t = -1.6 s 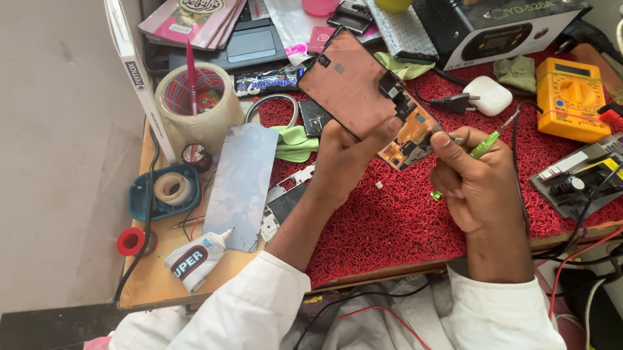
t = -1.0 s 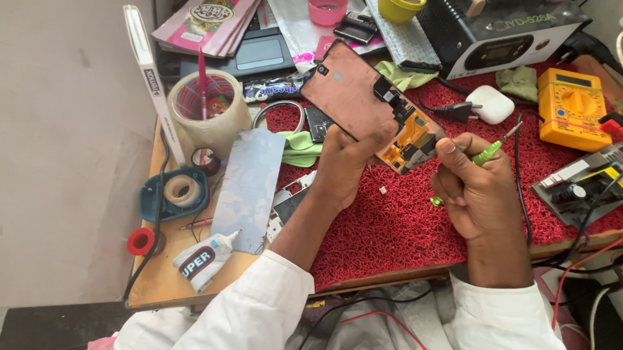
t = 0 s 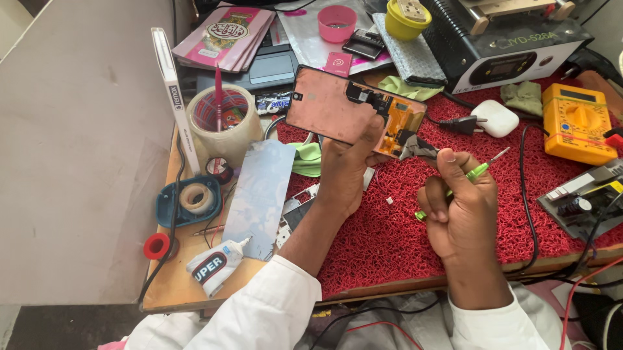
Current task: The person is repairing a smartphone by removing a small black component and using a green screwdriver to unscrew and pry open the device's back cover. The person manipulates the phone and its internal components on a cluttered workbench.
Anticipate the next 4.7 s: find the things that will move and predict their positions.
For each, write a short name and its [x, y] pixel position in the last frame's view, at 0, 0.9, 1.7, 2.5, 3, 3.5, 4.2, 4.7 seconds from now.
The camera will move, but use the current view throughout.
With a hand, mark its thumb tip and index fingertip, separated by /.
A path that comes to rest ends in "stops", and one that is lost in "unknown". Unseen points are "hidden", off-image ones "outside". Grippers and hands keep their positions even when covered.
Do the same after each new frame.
copper-backed phone display panel: [355, 112] [338, 112] [373, 120] [381, 129] [379, 127] [380, 127] [379, 127] [387, 130]
green screwdriver: [467, 180] [480, 188] [483, 194] [455, 203] [442, 196] [436, 192] stops
small black film strip: [421, 148] [417, 160] [448, 188] [507, 212] [555, 231] stops
left hand: [375, 123]/[384, 122] [352, 111]/[363, 111] [393, 134]/[399, 144] [400, 142]/[404, 159] [402, 146]/[402, 149] [407, 149]/[410, 153] [409, 153]/[410, 155] [410, 158]/[412, 161]
right hand: [452, 154]/[446, 166] [455, 162]/[458, 179] [446, 212]/[446, 173] [412, 195]/[415, 169] [407, 190]/[419, 172] [408, 185]/[421, 168] [407, 186]/[417, 175] [404, 190]/[416, 183]

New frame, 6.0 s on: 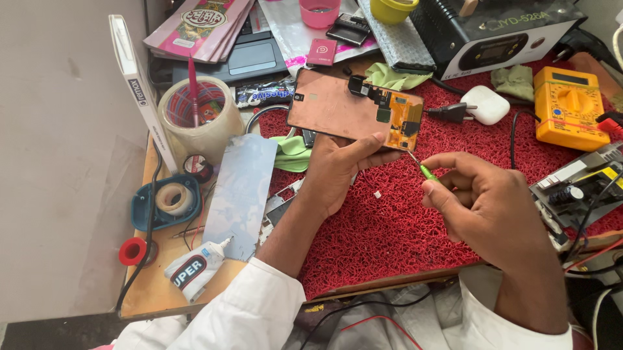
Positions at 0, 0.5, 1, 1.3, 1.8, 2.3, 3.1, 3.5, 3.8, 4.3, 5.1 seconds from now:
green screwdriver: [431, 178] [417, 164] [416, 165] [424, 182] [417, 168] [412, 178] [410, 180] [418, 179] [420, 180] stops
left hand: [379, 133]/[387, 123] [372, 130]/[382, 116] [372, 129]/[382, 118] [377, 133]/[394, 124] [381, 144]/[395, 132] [382, 138]/[394, 131] [382, 137]/[392, 130] [377, 131]/[392, 124] [376, 129]/[394, 124] [380, 134]/[396, 132] [378, 134]/[392, 133]
right hand: [428, 187]/[426, 168] [413, 171]/[415, 155] [404, 162]/[417, 152] [411, 164]/[424, 151] [408, 162]/[426, 151] [416, 155]/[400, 150] [420, 150]/[396, 161] [406, 157]/[414, 156] [415, 154]/[423, 152] stops

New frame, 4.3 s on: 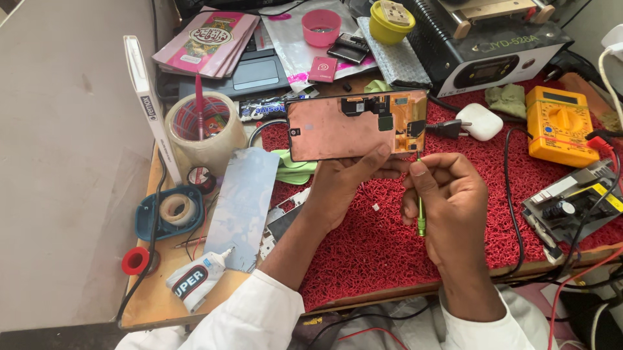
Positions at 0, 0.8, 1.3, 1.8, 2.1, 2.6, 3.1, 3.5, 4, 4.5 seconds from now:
copper-backed phone display panel: [357, 124] [359, 125] [354, 126] [354, 131] [367, 141] [372, 146] [381, 165] [389, 166] [406, 146] [394, 142]
green screwdriver: [421, 195] [422, 195] [421, 201] [427, 184] [450, 180] [432, 185] [443, 201] [448, 197] [454, 189] [426, 197]
left hand: [380, 148]/[396, 146] [378, 148]/[392, 147] [371, 143]/[389, 149] [368, 146]/[376, 149] [379, 166]/[379, 176] [383, 173]/[383, 179] [368, 179]/[381, 164] [372, 183]/[385, 173] [389, 166]/[394, 162] [396, 156]/[406, 149]
right hand: [414, 167]/[421, 165] [412, 169]/[420, 166] [409, 172]/[414, 166] [416, 190]/[420, 175] [412, 176]/[422, 171] [402, 172]/[418, 164] [430, 200]/[420, 208] [441, 195]/[419, 196] [432, 188]/[427, 188] [397, 201]/[408, 201]

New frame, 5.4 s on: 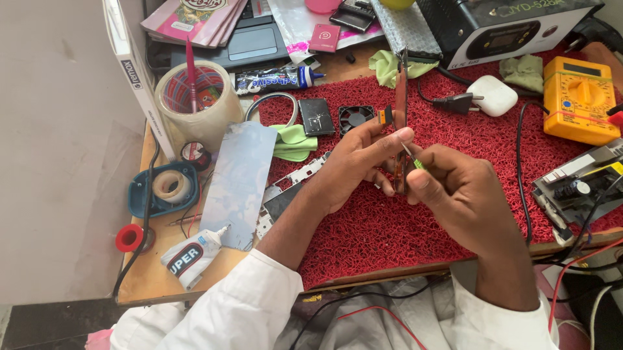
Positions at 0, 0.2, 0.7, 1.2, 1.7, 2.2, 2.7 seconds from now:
green screwdriver: [421, 168] [425, 173] [427, 158] [433, 158] [436, 152] [437, 155] [441, 181]
right hand: [412, 177]/[406, 175] [436, 161]/[416, 166] [425, 164]/[438, 154] [427, 163]/[437, 155] [434, 162]/[446, 158] [434, 165]/[445, 157] [440, 169]/[453, 159]

